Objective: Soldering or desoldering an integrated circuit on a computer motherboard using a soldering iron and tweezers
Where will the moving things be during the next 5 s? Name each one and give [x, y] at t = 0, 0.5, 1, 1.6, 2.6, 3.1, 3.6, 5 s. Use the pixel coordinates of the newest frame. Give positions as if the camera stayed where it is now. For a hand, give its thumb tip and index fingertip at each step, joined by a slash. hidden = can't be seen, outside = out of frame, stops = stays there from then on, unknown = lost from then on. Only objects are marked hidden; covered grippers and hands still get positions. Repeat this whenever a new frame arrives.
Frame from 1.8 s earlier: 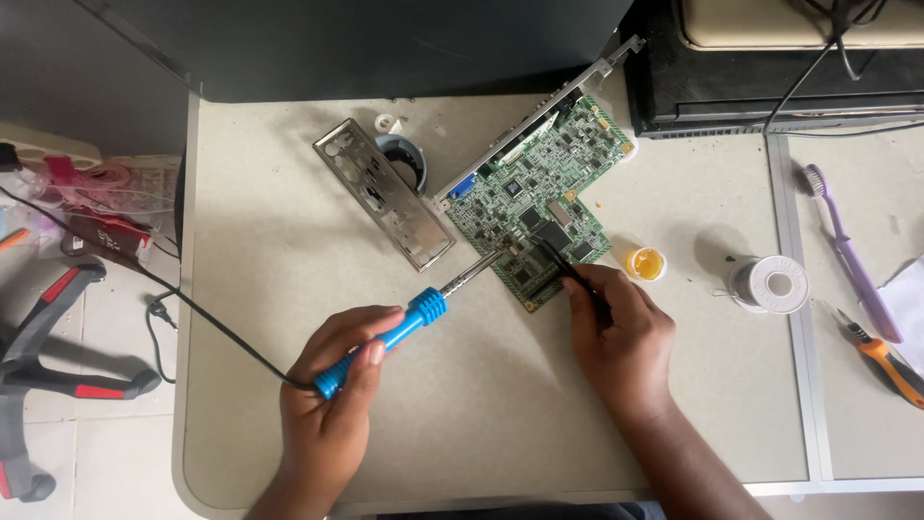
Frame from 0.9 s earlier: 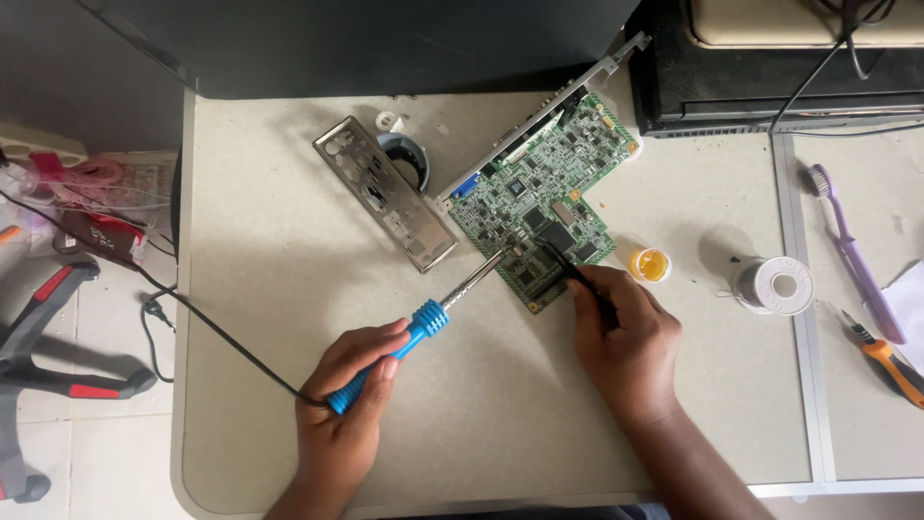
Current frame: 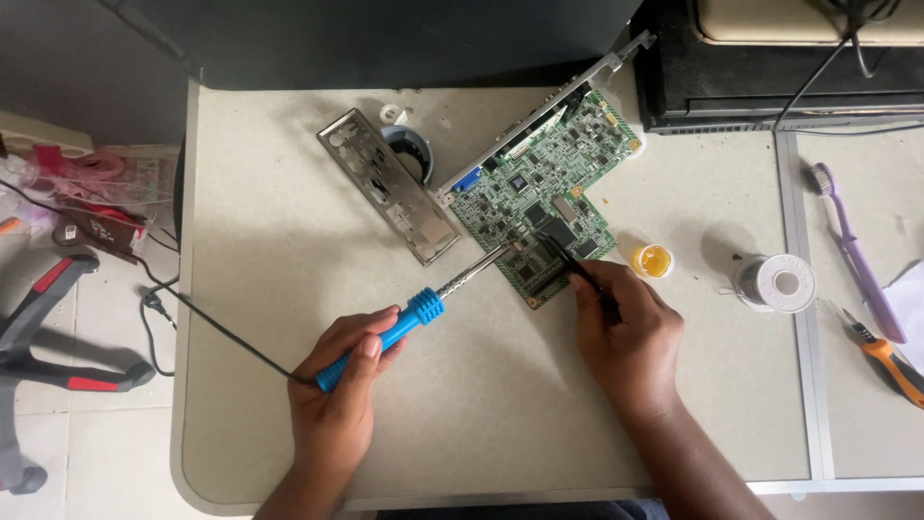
blue soldering iron: [404, 321] [406, 320] [406, 320] [406, 321] [392, 317] [390, 299] [399, 312] [396, 304]
black tweezers: [579, 270] [579, 269] [580, 270] [612, 288] [702, 381] stops
white solder wire spool: [778, 283] [778, 283] [778, 283] [778, 283] [816, 283] [609, 286] [583, 264] [554, 252]
left hand: [371, 340]/[392, 323] [372, 340]/[396, 327] [374, 340]/[396, 327] [371, 341]/[392, 328] [372, 348]/[372, 318] [380, 323]/[376, 299] [388, 333]/[387, 308] [391, 323]/[384, 303]
right hand: [581, 281]/[586, 268] [578, 280]/[585, 268] [580, 281]/[585, 268] [606, 284]/[611, 279] [779, 303]/[833, 248] [578, 298]/[645, 259] [574, 275]/[613, 242] [553, 268]/[568, 223]

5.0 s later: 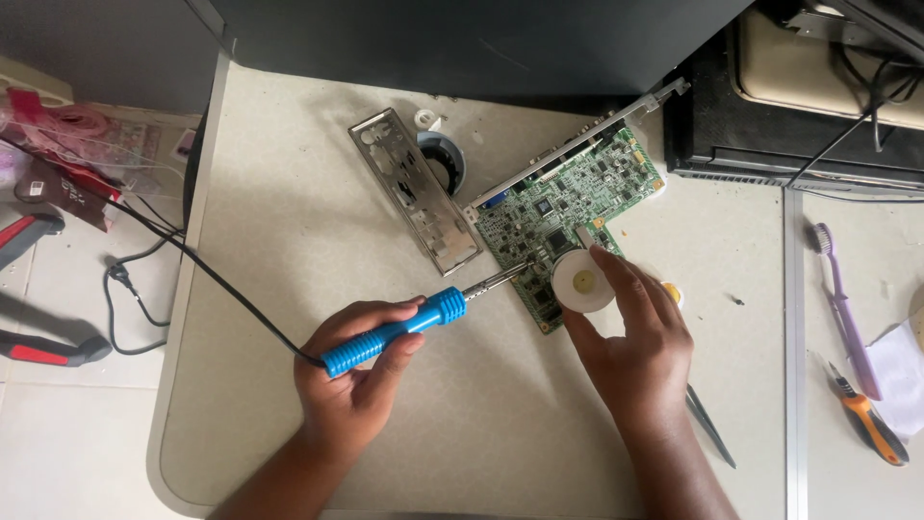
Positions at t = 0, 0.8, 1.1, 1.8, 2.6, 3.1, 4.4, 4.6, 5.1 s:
white solder wire spool: [583, 280] [578, 277] [578, 274] [579, 276] [575, 276] [579, 273] [577, 274] [578, 273] [752, 332]
right hand: [574, 294]/[599, 253] [574, 293]/[595, 251] [572, 290]/[595, 251] [572, 290]/[597, 249] [569, 291]/[591, 248] [576, 291]/[593, 246] [571, 294]/[590, 245] [572, 291]/[592, 245] [711, 345]/[780, 308]

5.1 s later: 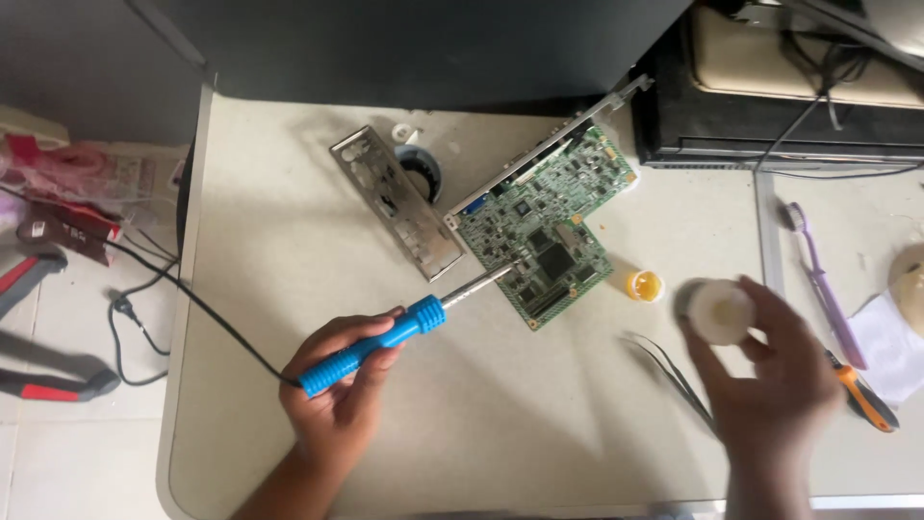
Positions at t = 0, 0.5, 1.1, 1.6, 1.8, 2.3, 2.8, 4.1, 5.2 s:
blue soldering iron: [403, 326] [338, 344] [278, 416] [278, 416] [278, 413] [278, 410] [283, 409] outside outside
white solder wire spool: [716, 311] [733, 295] stops
green circuit board: [544, 217] [544, 217] [533, 222] [515, 242] [504, 245] [493, 236] [422, 316] stops
metal I/O shield plate: [397, 202] [397, 202] [397, 202] [397, 202] [397, 202] [397, 202] [397, 202] [354, 193] [315, 190]
blue-gray tape roll: [417, 172] [417, 172] [417, 172] [417, 172] [417, 172] [417, 172] [417, 172] [417, 172] [337, 172]
left hand: [388, 347]/[385, 325] [317, 370]/[312, 346] [263, 438]/[259, 413] [267, 434]/[254, 414] [266, 434]/[248, 410] [258, 431]/[251, 411] [264, 437]/[257, 414] outside outside
right hand: [684, 327]/[744, 286] [719, 323]/[758, 273] [619, 129]/[553, 120] [606, 136]/[582, 142] [574, 140]/[573, 142] [572, 137]/[582, 143] [450, 229]/[466, 194] [376, 240]/[404, 156] [322, 193]/[373, 168]

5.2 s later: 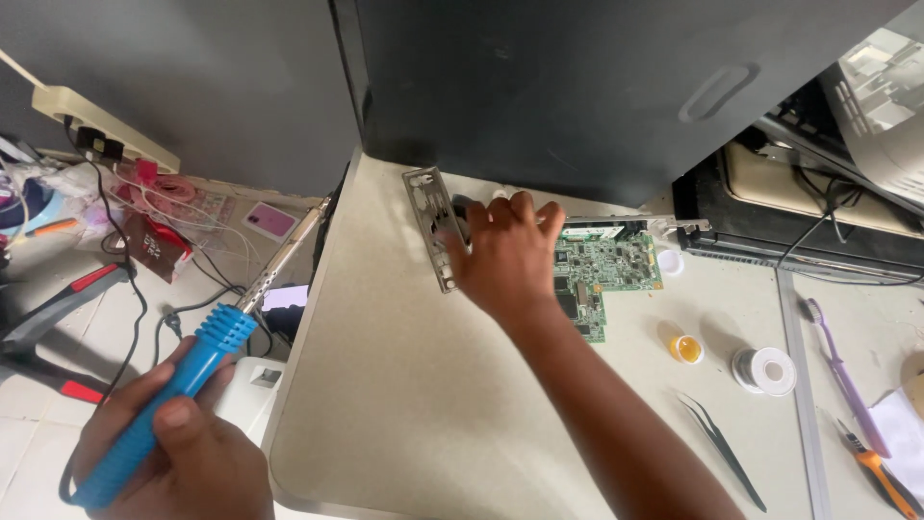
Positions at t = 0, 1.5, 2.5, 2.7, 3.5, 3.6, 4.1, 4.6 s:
blue soldering iron: [205, 354] [492, 367] [515, 334] [499, 330] [516, 326] [515, 324] [520, 322] [529, 331]
green circuit board: [589, 272] [609, 300] [594, 318] stops
small white plastic lid: [670, 261] hidden [658, 263] [649, 261] [769, 329] stops
small jar of yellow flux: [686, 348] [686, 348] [686, 348] [686, 348] [686, 348] [686, 348] [701, 374] [706, 369]
left hand: [171, 401]/[161, 376] [471, 385]/[466, 364] [500, 348]/[490, 331] [485, 343]/[478, 327] [496, 335]/[497, 319] [495, 334]/[495, 318] [504, 331]/[499, 313] [515, 339]/[512, 321]
right hand: [444, 231]/[478, 220] [680, 262]/[673, 258] [729, 255]/[664, 254] [688, 254]/[653, 254] [766, 383]/[783, 349] [714, 411]/[759, 373] [702, 391]/[733, 366] [789, 421]/[831, 365]

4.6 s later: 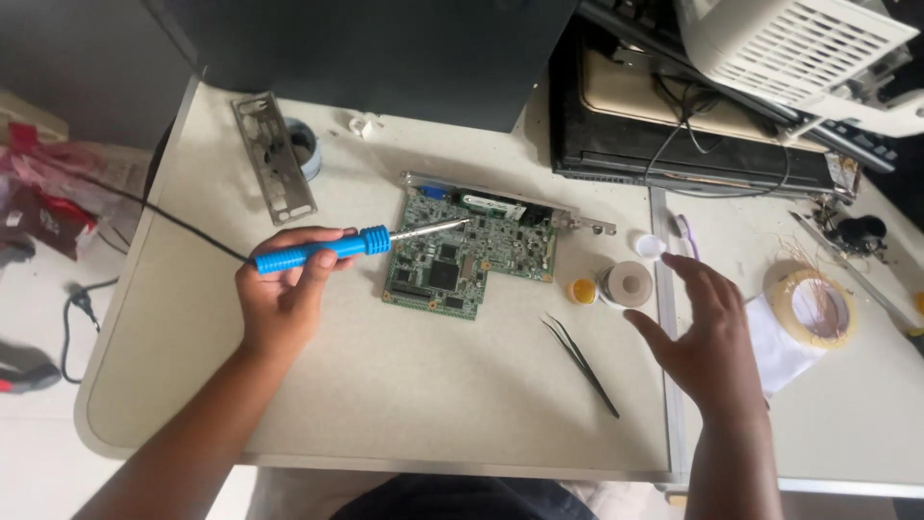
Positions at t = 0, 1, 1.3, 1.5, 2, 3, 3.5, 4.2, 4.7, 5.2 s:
blue soldering iron: [354, 246] [334, 224] [348, 227] [350, 230] [353, 235] [334, 228] [302, 233] [318, 220] stops
white solder wire spool: [627, 285] [656, 304] [635, 300] stops
left hand: [331, 252]/[337, 237] [320, 237]/[315, 220] [331, 239]/[325, 221] [331, 238]/[329, 225] [334, 239]/[333, 228] [313, 234]/[309, 227] [282, 239]/[277, 231] [303, 221]/[297, 212] [301, 216]/[296, 207] [299, 213]/[294, 205]
right hand: [631, 321]/[666, 261] [645, 316]/[670, 282] [617, 306]/[649, 279] [620, 307]/[650, 280] [621, 303]/[650, 280] [620, 320]/[653, 304] [618, 331]/[643, 322] [619, 341]/[651, 325] stops

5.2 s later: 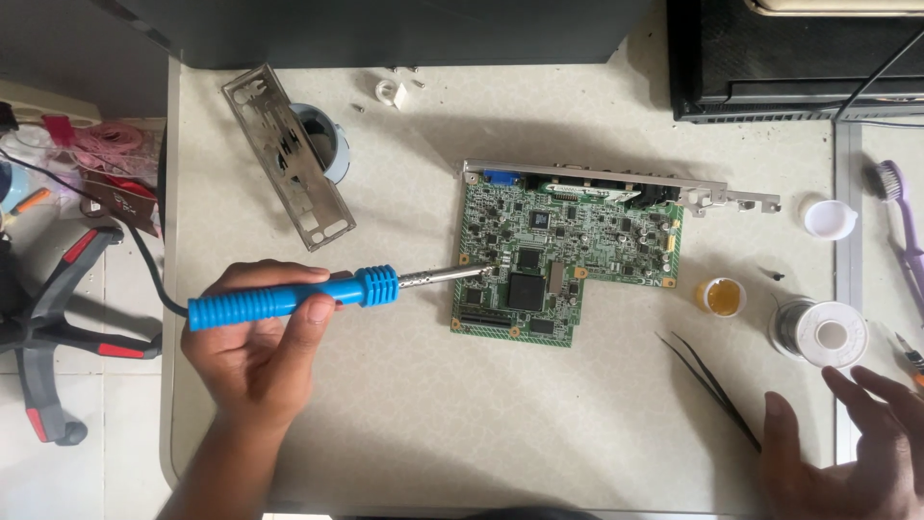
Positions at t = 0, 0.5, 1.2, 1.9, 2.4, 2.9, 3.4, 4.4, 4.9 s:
blue soldering iron: [346, 292] [354, 291] [363, 294] [363, 294] [367, 297] [367, 295] [292, 364] [247, 417] [211, 422]
green circuit board: [557, 250] [557, 250] [557, 250] [557, 250] [557, 250] [557, 250] [557, 250] [568, 274] [679, 204]
left hand: [320, 298]/[313, 283] [333, 296]/[321, 280] [344, 301]/[332, 284] [345, 301]/[333, 281] [349, 301]/[334, 285] [348, 299]/[333, 283] [261, 383]/[247, 360] [214, 436]/[204, 409] [158, 438]/[179, 413]
right hand: [776, 389]/[838, 378] [777, 389]/[836, 377] [778, 389]/[835, 377] [778, 386]/[835, 376] [781, 384]/[838, 378] [782, 381]/[836, 376] [639, 236]/[649, 172] [606, 236]/[567, 194] [721, 208]/[678, 112]

